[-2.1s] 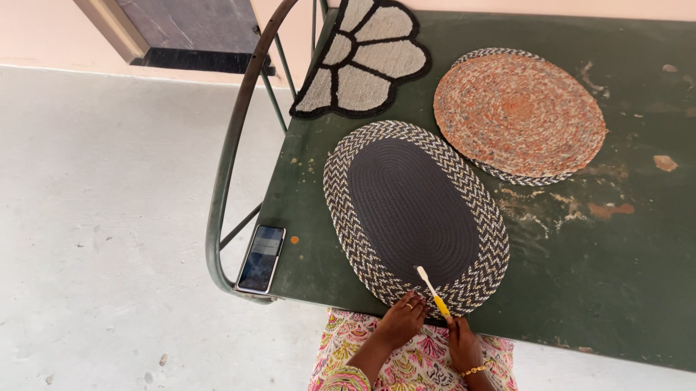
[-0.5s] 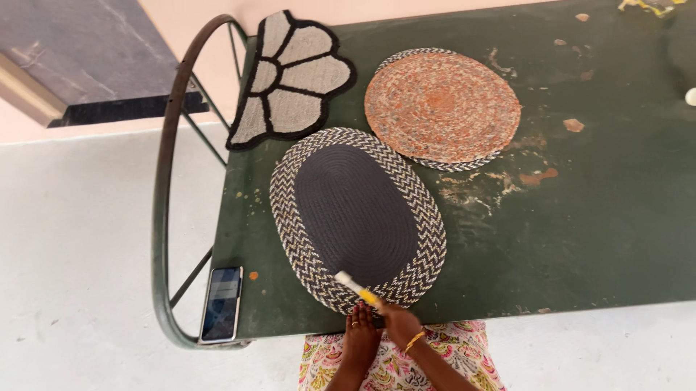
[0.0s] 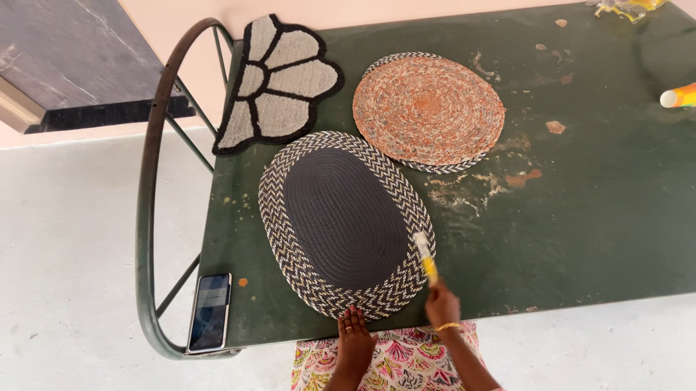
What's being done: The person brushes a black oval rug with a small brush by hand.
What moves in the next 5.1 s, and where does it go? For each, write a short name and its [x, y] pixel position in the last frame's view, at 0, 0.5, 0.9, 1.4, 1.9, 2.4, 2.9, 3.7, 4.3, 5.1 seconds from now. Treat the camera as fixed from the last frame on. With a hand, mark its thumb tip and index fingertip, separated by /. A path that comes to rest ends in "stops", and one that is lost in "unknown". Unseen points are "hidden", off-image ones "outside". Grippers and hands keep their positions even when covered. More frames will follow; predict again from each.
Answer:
black oval rug with zigzag border: [346, 224] [346, 224] [346, 224] [346, 224] [346, 224] [346, 224] [346, 224] [347, 226] [343, 229] [335, 236]
yellow and white toothbrush: [427, 262] [383, 280] [422, 259] [404, 263] [371, 284] [445, 269] [443, 278] [372, 290] [427, 279] [341, 310]
left hand: [377, 335]/[357, 312] [379, 333]/[364, 304] [381, 332]/[363, 304] [380, 332]/[364, 305] [375, 332]/[361, 305] [274, 310]/[250, 300] [255, 306]/[225, 299] [386, 322]/[385, 308] [377, 318]/[382, 296] [369, 346]/[352, 317]
right hand: [431, 288]/[431, 279] [405, 300]/[399, 292] [428, 287]/[426, 277] [424, 286]/[418, 281] [398, 300]/[391, 291] [448, 287]/[454, 282] [447, 298]/[452, 295] [393, 308]/[391, 297] [436, 301]/[440, 294] [370, 327]/[356, 314]

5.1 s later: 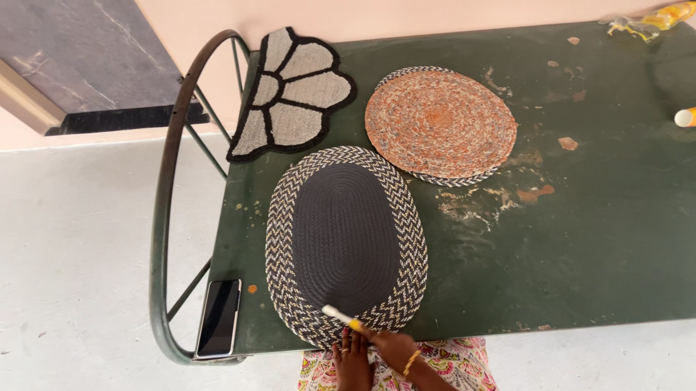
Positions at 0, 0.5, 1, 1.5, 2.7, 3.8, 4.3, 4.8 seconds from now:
yellow and white toothbrush: [350, 321] [447, 290] [367, 300] [419, 280] [394, 274] [351, 284] [375, 273] [363, 266]
left hand: [378, 360]/[362, 329] [369, 352]/[363, 328] [368, 348]/[364, 327] stops
right hand: [379, 340]/[365, 326] [450, 316]/[447, 307] [393, 323]/[387, 312] [428, 309]/[425, 296] [410, 304]/[407, 295] [371, 304]/[366, 291] [397, 294]/[391, 288] [378, 288]/[376, 285]

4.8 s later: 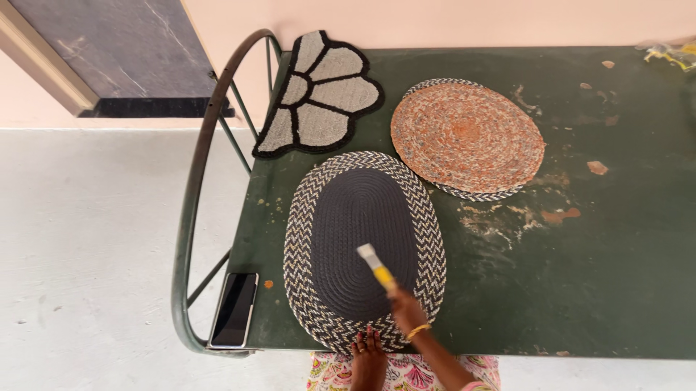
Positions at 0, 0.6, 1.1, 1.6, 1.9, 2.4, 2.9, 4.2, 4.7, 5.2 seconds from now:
yellow and white toothbrush: [380, 270] [454, 266] [369, 280] [431, 254] [414, 248] [324, 268] [438, 228] [362, 224] [378, 210] [454, 246]
left hand: [381, 350]/[374, 329] [389, 353]/[376, 331] [357, 316]/[333, 271] [341, 314]/[319, 273] [344, 312]/[322, 271] [345, 309]/[325, 271] [347, 313]/[325, 272] stops
right hand: [393, 294]/[391, 290] [463, 286]/[462, 270] [388, 302]/[381, 286] [434, 279]/[432, 270] [422, 276]/[421, 269] [350, 281]/[343, 274] [435, 247]/[434, 243] [370, 244]/[368, 243] [386, 224]/[384, 225] [452, 263]/[449, 263]

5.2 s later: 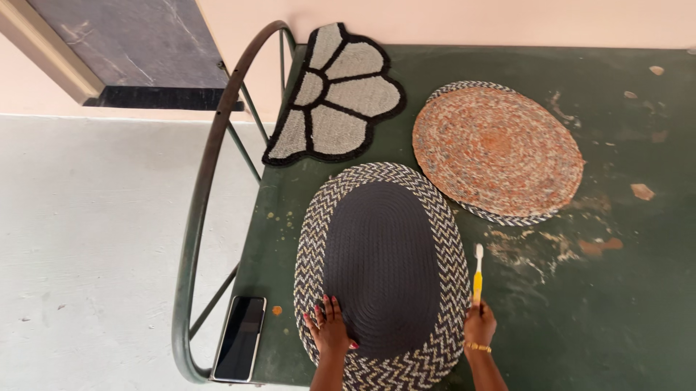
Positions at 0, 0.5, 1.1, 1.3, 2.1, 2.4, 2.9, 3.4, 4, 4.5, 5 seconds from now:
black oval rug with zigzag border: [382, 275] [380, 279] [394, 288] stops
yellow and white toothbrush: [478, 277] [474, 288] [487, 344] [435, 359] [514, 346] [399, 357] [517, 322] [466, 309] [389, 325] [464, 288] [467, 282]
left hand: [357, 347]/[331, 297] [347, 345]/[310, 318] [293, 321]/[295, 317] [293, 277]/[296, 273] [340, 291]/[331, 278] [392, 360]/[346, 320] [392, 362]/[339, 325] stops
right hand: [475, 297]/[471, 296] [454, 303]/[470, 315] [459, 344]/[459, 364] [407, 359]/[410, 373] [517, 364]/[511, 366] [427, 377]/[423, 377] [517, 341]/[512, 338] [482, 334]/[475, 333] [417, 339]/[413, 336] [478, 316]/[470, 312] [480, 304]/[475, 302]

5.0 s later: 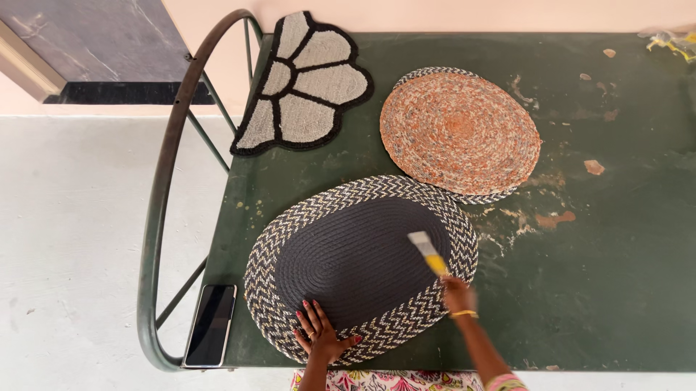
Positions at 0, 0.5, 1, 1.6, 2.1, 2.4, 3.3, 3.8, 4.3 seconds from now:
yellow and white toothbrush: [432, 257] [380, 258] [473, 250] [352, 262] [435, 230] [336, 257] [306, 271] [433, 219] [468, 275]
right hand: [443, 277]/[440, 276] [395, 278]/[392, 279] [469, 267]/[472, 266] [372, 268]/[372, 275] [437, 248]/[433, 247] [354, 264]/[353, 271] [330, 275]/[328, 279] [439, 233]/[436, 235] [468, 293]/[457, 298]

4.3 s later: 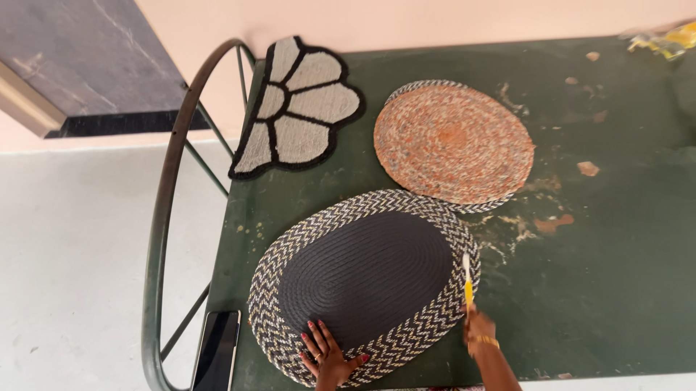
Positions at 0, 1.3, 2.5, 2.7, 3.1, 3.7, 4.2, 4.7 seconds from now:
black oval rug with zigzag border: [365, 286] [360, 272] [365, 275] [370, 278] [362, 280] [368, 280] stops
yellow and white toothbrush: [469, 285] [434, 340] [475, 316] [409, 336] [478, 321] [453, 325] [476, 313] [491, 310]
left hand: [372, 357]/[317, 325] [339, 358]/[346, 344] [344, 332]/[353, 325] [342, 333]/[351, 326] [334, 335]/[343, 328] [336, 333]/[345, 326] [330, 330]/[337, 320] [329, 329]/[336, 321]
right hand: [470, 303]/[459, 309] [439, 367]/[431, 366] [480, 346]/[473, 341] [435, 364]/[429, 357] [476, 351]/[467, 345] [462, 360]/[457, 356] [480, 352]/[476, 344] [489, 337]/[488, 331]

